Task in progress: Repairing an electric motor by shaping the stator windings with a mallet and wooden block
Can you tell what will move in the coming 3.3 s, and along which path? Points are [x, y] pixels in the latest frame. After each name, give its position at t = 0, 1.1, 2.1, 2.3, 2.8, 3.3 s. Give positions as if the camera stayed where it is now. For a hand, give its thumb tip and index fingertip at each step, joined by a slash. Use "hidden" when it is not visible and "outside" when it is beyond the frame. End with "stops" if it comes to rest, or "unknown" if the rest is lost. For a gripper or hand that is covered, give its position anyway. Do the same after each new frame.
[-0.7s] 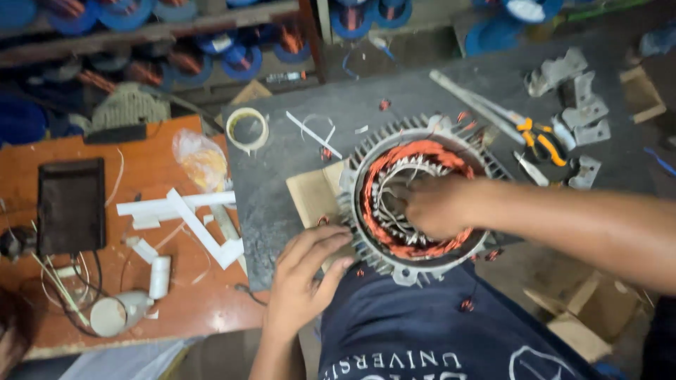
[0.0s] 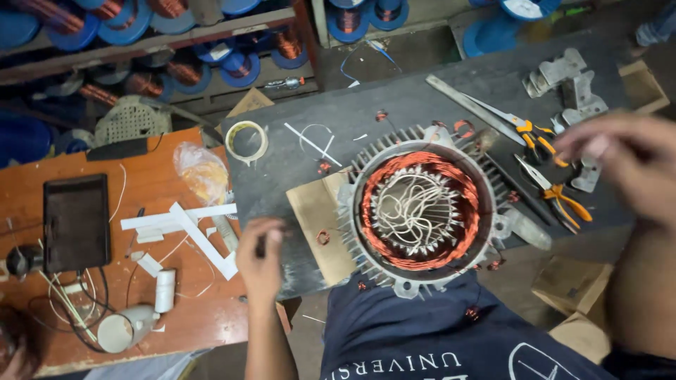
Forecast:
bent white insulation paper strip: [207, 246] [207, 246] [207, 246] [207, 246] [224, 240] [182, 306]
left hand: [275, 230]/[283, 227] [294, 232]/[276, 215] [279, 318]/[285, 325] [235, 272]/[222, 277] [240, 257]/[225, 256] [193, 318]/[154, 308]
right hand: [586, 139]/[563, 140] [539, 177]/[552, 168] [554, 225]/[558, 209] [547, 259]/[558, 255] [431, 332]/[433, 326] [401, 300]/[395, 290]

